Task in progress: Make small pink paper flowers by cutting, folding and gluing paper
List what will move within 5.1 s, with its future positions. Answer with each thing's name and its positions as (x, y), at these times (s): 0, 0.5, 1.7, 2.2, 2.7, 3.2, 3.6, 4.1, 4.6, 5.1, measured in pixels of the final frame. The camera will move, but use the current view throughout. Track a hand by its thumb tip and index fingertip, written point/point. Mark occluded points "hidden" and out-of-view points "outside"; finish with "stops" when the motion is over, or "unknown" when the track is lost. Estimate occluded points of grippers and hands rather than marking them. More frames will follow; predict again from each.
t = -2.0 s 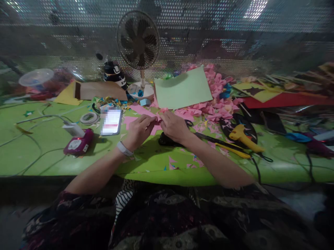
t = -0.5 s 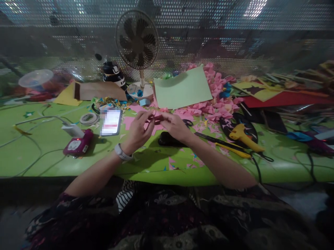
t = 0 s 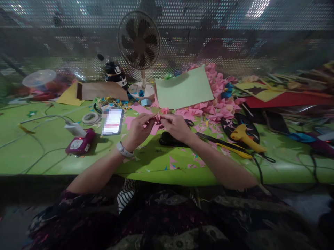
left hand: (154, 119)/(159, 115) (151, 114)/(153, 113) (156, 119)/(157, 116) (154, 117)/(153, 116) (156, 121)/(158, 119) (156, 117)/(155, 119) (156, 118)/(155, 120) stops
right hand: (161, 120)/(156, 124) (165, 116)/(163, 118) (163, 120)/(158, 119) (163, 118)/(160, 116) (159, 123)/(161, 121) (165, 116)/(163, 118) (165, 113)/(163, 118) (164, 115)/(164, 119) (165, 114)/(164, 119) (165, 112)/(164, 118)

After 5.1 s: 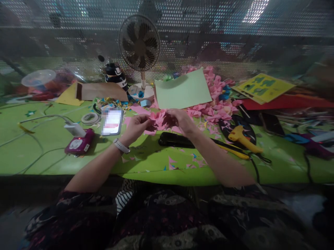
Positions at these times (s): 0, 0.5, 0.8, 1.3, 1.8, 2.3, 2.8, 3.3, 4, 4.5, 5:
right hand: (165, 113)/(164, 119) (164, 113)/(163, 118) (164, 113)/(164, 118) (164, 115)/(164, 120) (164, 120)/(158, 121) (165, 120)/(158, 119) (165, 121)/(157, 121) (163, 122)/(158, 122) (163, 121)/(157, 120) (164, 120)/(157, 122) (160, 125)/(157, 126)

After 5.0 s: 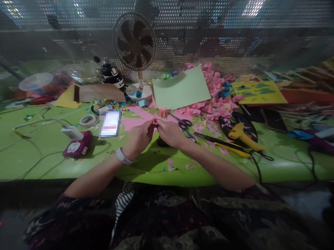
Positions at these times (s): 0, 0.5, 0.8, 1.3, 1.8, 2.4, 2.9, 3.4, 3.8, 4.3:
folded pink paper flower: (154, 122) (155, 121) (156, 119) (155, 118) (156, 118) (155, 118) (156, 116) (156, 118) (177, 108) (171, 115)
left hand: (152, 125)/(154, 124) (152, 124)/(153, 124) (150, 121)/(150, 123) (154, 122)/(153, 114) (152, 120)/(153, 116) (154, 122)/(153, 113) (155, 120)/(152, 117) (153, 119)/(149, 122) (143, 114)/(142, 115) unknown
right hand: (158, 125)/(155, 127) (159, 123)/(156, 126) (162, 122)/(157, 126) (158, 121)/(156, 115) (158, 120)/(158, 114) (159, 120)/(158, 117) (160, 119)/(159, 116) (160, 118)/(163, 119) (183, 109)/(182, 111) (177, 115)/(175, 116)

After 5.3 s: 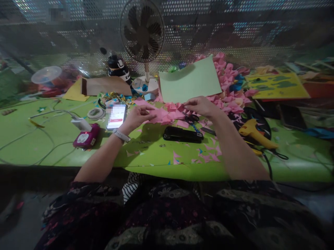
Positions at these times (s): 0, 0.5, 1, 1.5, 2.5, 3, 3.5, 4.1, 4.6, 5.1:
folded pink paper flower: (177, 108) (187, 105) (194, 107) (194, 109) (187, 110) (187, 110) (187, 110) hidden hidden hidden
small pink paper piece: (183, 124) (183, 124) (183, 124) (183, 124) (171, 113) (169, 118) (168, 118) (168, 117) (160, 112) (158, 112)
black-handled scissors: (190, 117) (190, 117) (190, 117) (190, 117) (190, 117) (190, 117) (196, 111) (201, 107) (178, 109) (171, 114)
left hand: (157, 117)/(155, 111) (156, 116)/(151, 119) (154, 121)/(151, 116) (178, 122)/(179, 122) (170, 113)/(166, 108) (165, 117)/(159, 118) (166, 118)/(161, 120) (165, 116)/(159, 118) (161, 109)/(157, 114) (167, 113)/(166, 116)
right hand: (184, 108)/(182, 109) (190, 106)/(191, 106) (200, 111)/(198, 111) (199, 112)/(200, 115) (197, 112)/(195, 114) (200, 119)/(202, 120) (190, 122)/(195, 120) (192, 120)/(191, 116) (177, 129)/(186, 128) (173, 131)/(181, 129)

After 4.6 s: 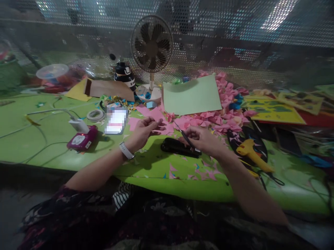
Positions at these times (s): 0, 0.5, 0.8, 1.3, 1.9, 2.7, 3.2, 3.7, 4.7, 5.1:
small pink paper piece: (160, 122) (159, 122) (159, 122) (159, 123) (160, 124) (159, 124) (160, 125) (160, 127) (155, 128) (156, 127)
black-handled scissors: (184, 135) (178, 137) (178, 137) (179, 138) (179, 138) (179, 138) (179, 138) (179, 141) (188, 139) (202, 121)
left hand: (162, 120)/(158, 124) (168, 125)/(166, 127) (167, 127)/(166, 130) (167, 128)/(165, 130) (167, 128)/(165, 131) (163, 122)/(161, 127) (164, 124)/(162, 130) (160, 120)/(164, 122) (157, 118)/(158, 120) (161, 124)/(159, 128)
right hand: (176, 142)/(184, 141) (171, 144)/(180, 142) (172, 145)/(179, 143) (173, 146)/(180, 144) (173, 145)/(182, 144) (174, 146)/(183, 144) (173, 146)/(183, 145) (173, 147)/(182, 147) (181, 140)/(187, 141) (202, 124)/(205, 126)

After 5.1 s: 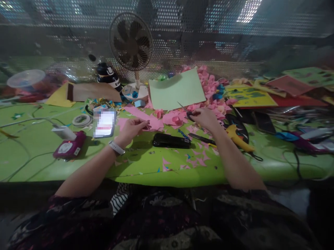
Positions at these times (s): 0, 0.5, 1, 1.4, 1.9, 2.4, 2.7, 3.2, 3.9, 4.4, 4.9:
small pink paper piece: (146, 125) (148, 123) (147, 125) (150, 125) (150, 125) (150, 126) (151, 127) (152, 126) (154, 123) stops
black-handled scissors: (189, 114) (185, 121) (185, 122) (185, 122) (185, 122) (185, 122) (185, 122) (185, 122) hidden hidden hidden
blue pen: (182, 133) (182, 133) (182, 120) (169, 122) (164, 127) (164, 128) (164, 128) (164, 129) (171, 123) (173, 123) (175, 116)
right hand: (189, 116)/(192, 118) (187, 122)/(191, 124) (180, 125)/(180, 124) (159, 126)/(161, 124) (157, 127)/(154, 124) (156, 129)/(153, 122) (157, 129)/(152, 125) (156, 129)/(152, 125) (162, 122)/(157, 120) (164, 122)/(158, 121) (167, 119)/(164, 112)

